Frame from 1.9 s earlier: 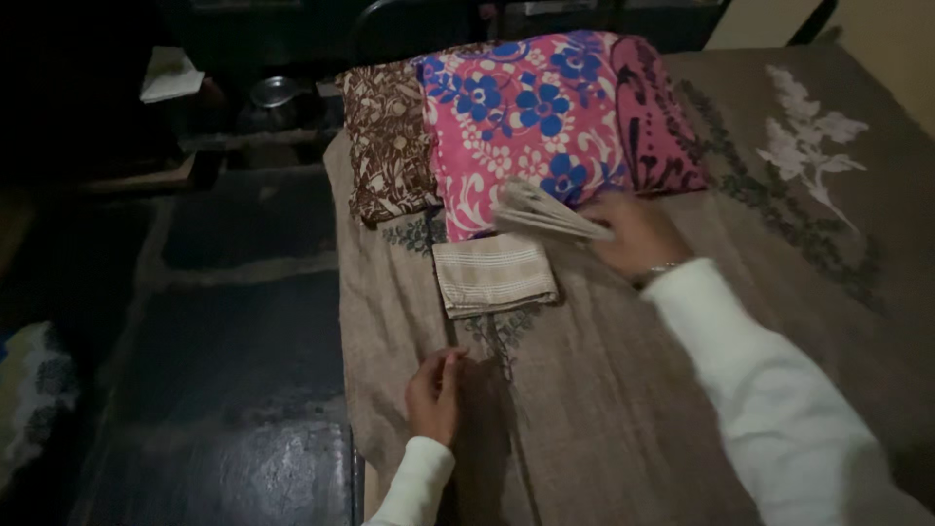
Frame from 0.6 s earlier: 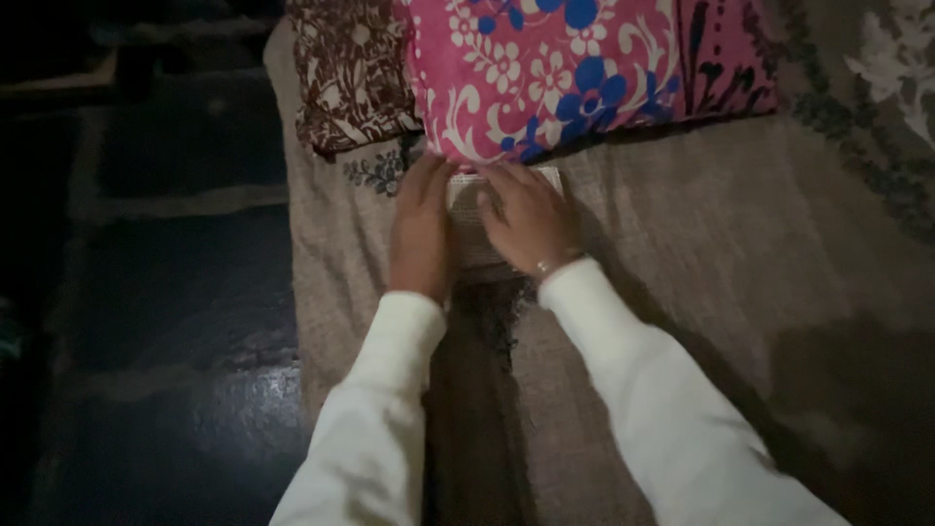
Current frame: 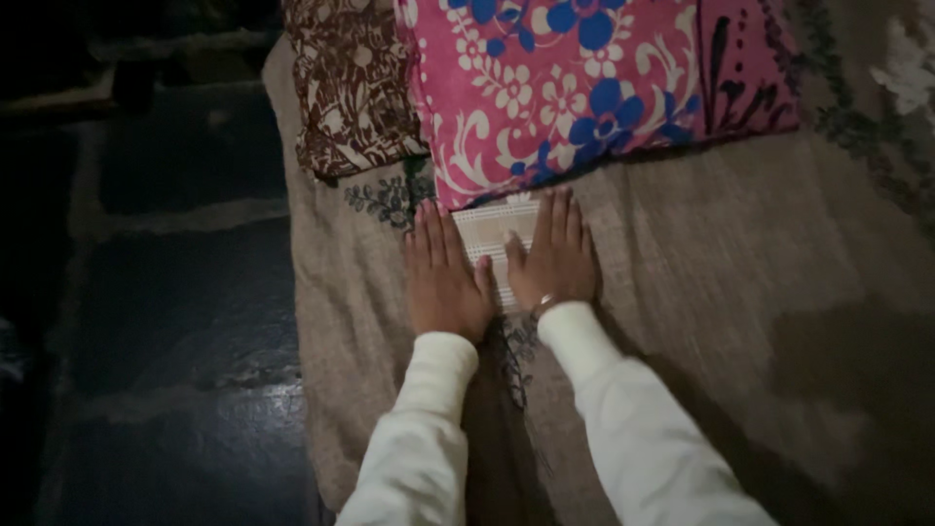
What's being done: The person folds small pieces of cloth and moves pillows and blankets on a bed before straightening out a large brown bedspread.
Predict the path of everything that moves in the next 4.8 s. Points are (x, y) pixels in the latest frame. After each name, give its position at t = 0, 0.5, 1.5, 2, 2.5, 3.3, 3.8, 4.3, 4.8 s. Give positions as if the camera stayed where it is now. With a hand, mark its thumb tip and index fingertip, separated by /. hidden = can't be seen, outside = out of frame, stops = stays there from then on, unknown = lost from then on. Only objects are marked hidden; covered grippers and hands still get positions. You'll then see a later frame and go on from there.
folded beige checked cloth: (494, 251) (506, 251) (498, 282) (501, 236) (735, 465) (641, 524) outside outside (628, 514)
left hand: (484, 254)/(439, 207) (477, 256)/(435, 211) (469, 372)/(409, 329) (466, 383)/(408, 342) (442, 402)/(384, 362) (601, 491)/(596, 434) (623, 501)/(575, 443) (603, 506)/(557, 454) (550, 489)/(517, 439)
right hand: (511, 235)/(553, 190) (546, 240)/(562, 190) (583, 349)/(602, 296) (566, 233)/(563, 230) (631, 415)/(646, 379) (618, 505)/(619, 449) (644, 479)/(655, 421) (657, 463)/(672, 405) (667, 463)/(682, 405)

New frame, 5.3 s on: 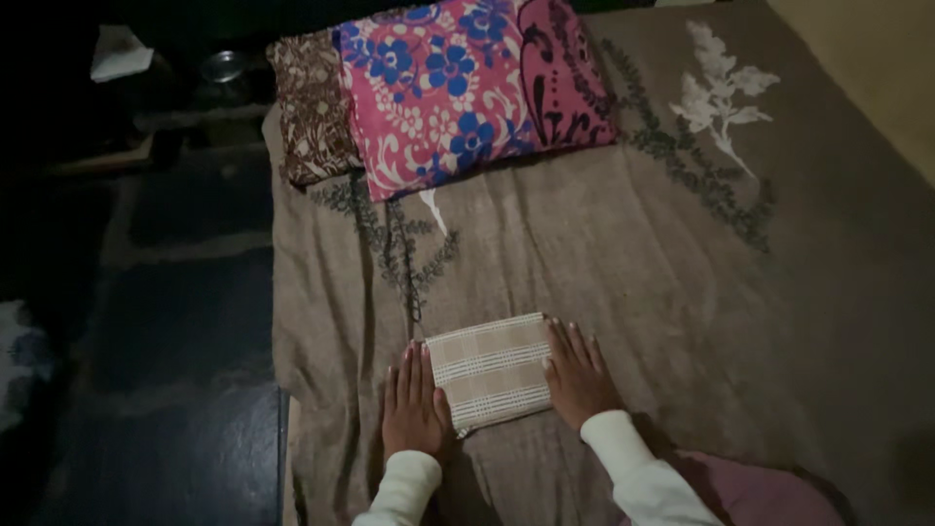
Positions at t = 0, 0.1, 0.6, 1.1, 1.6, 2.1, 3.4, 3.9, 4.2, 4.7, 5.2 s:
folded beige checked cloth: (491, 371) (492, 372) (504, 354) (508, 332) (491, 322) (497, 339) (488, 355) (484, 351) (412, 323) (300, 320) (207, 310)
left hand: (437, 388)/(421, 347) (438, 391)/(420, 350) (418, 390)/(401, 355) (426, 399)/(405, 365) (428, 397)/(407, 369) (420, 412)/(401, 381) (448, 396)/(428, 395) (433, 374)/(422, 367) (327, 324)/(323, 324) (135, 335)/(160, 327) (24, 340)/(44, 338)
right hand: (545, 360)/(550, 321) (545, 362)/(550, 323) (564, 346)/(567, 346) (559, 318)/(563, 312) (454, 367)/(451, 345) (448, 397)/(435, 360) (518, 337)/(538, 332) (506, 323)/(508, 330) (424, 293)/(424, 294) (257, 267)/(274, 274) (98, 274)/(130, 252)

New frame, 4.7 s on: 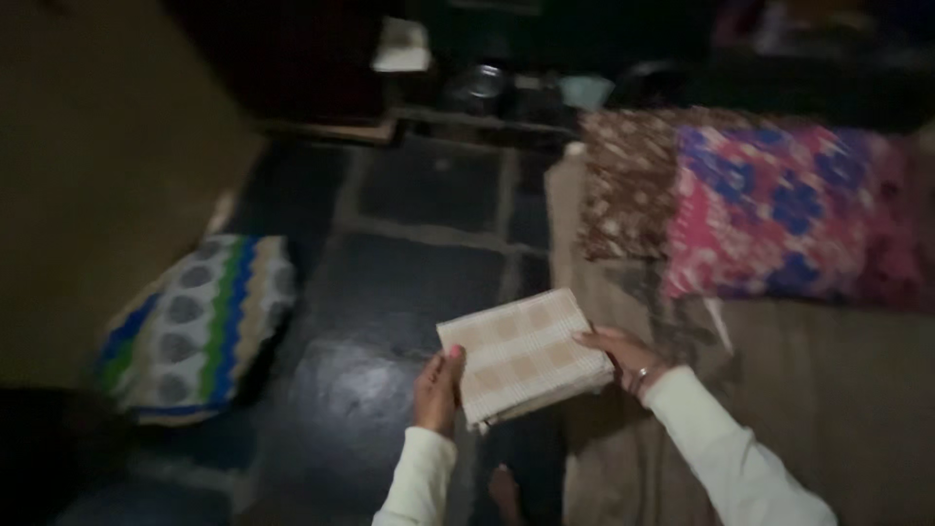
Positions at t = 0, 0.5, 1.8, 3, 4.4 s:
folded beige checked cloth: (523, 355) (438, 307) (363, 154) (306, 150) (306, 150)
left hand: (454, 353)/(463, 347) (353, 312)/(361, 312) (321, 142)/(314, 146) (304, 165)/(298, 168) (452, 84)/(458, 85)
right hand: (577, 334)/(568, 333) (463, 299)/(463, 269) (371, 77)/(378, 88) (342, 83)/(343, 91) (616, 200)/(613, 209)

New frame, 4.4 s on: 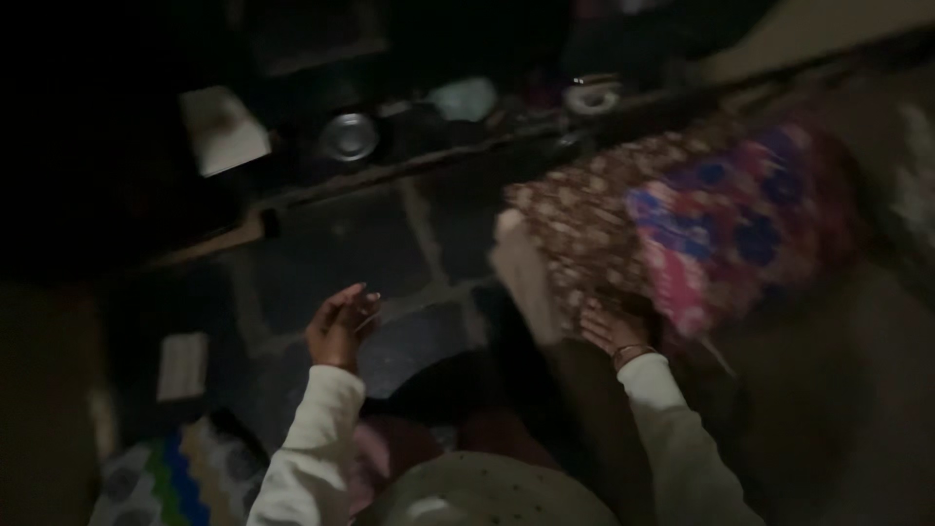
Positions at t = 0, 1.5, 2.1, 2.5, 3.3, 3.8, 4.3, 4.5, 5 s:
pink pillow with blue flowers: (742, 226) (726, 226) (598, 314) (459, 327) (248, 487) (291, 499) (195, 507) (154, 498) (154, 498)
left hand: (351, 300)/(357, 291) (427, 302)/(431, 303) (504, 271)/(535, 282) (398, 336)/(408, 321) outside outside outside outside outside
right hand: (598, 308)/(591, 306) (769, 279)/(762, 270) (604, 312)/(614, 322) (474, 381)/(474, 374) (220, 514)/outside (183, 495)/(208, 453) (133, 518)/(141, 497) outside outside

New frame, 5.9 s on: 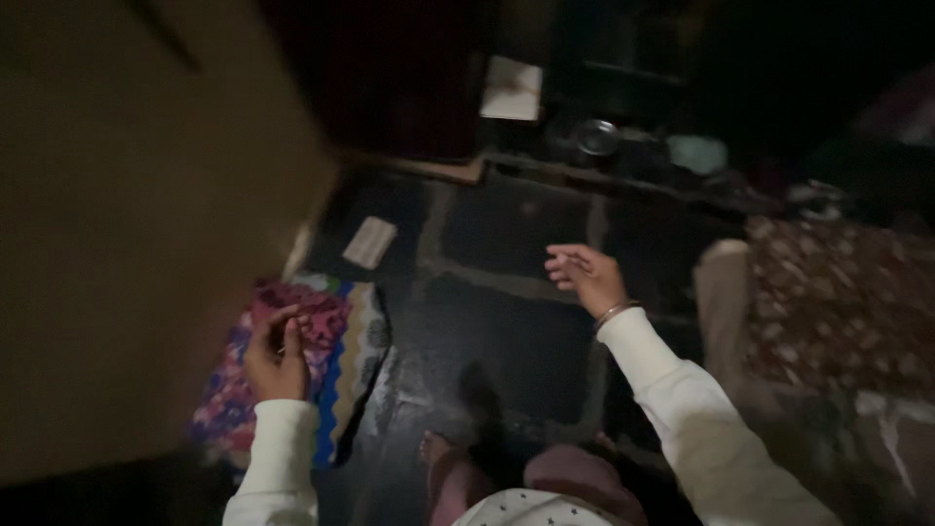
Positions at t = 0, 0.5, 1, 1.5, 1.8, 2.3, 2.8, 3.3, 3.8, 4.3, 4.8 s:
brown patterned pillow: (844, 307) (844, 307) (844, 307) (844, 307) (880, 308) (894, 309) (678, 346) (442, 381) (342, 365) (255, 343) (262, 380)
left hand: (292, 320)/(296, 311) (536, 311)/(537, 307) (626, 335)/(618, 336) (619, 366)/(611, 364) (616, 372)/(611, 369) (625, 369)/(620, 365) (581, 379)/(574, 391) (382, 453)/(382, 454) (279, 454)/(278, 463) (213, 486)/(182, 498) outside/(216, 524)
right hand: (560, 255)/(550, 248) (753, 373)/(738, 369) (831, 368)/(809, 374) (871, 365)/(836, 381) (884, 361)/(850, 367) (919, 305)/(892, 303) (753, 309)/(726, 303) (473, 334)/(454, 333) (325, 316)/(317, 317) (329, 319)/(325, 320) (322, 311)/(314, 315)

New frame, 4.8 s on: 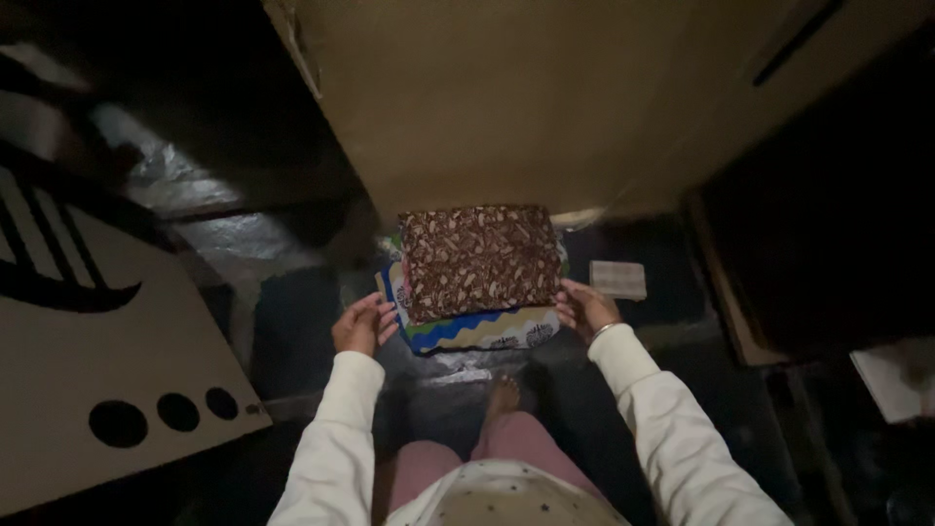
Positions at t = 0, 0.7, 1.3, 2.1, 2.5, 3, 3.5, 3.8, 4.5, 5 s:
left hand: (372, 303)/(378, 293) (373, 300)/(384, 294) (494, 510)/(505, 507) outside outside outside outside outside outside outside
right hand: (574, 287)/(565, 280) (585, 430)/(582, 412) outside outside outside outside outside outside outside outside

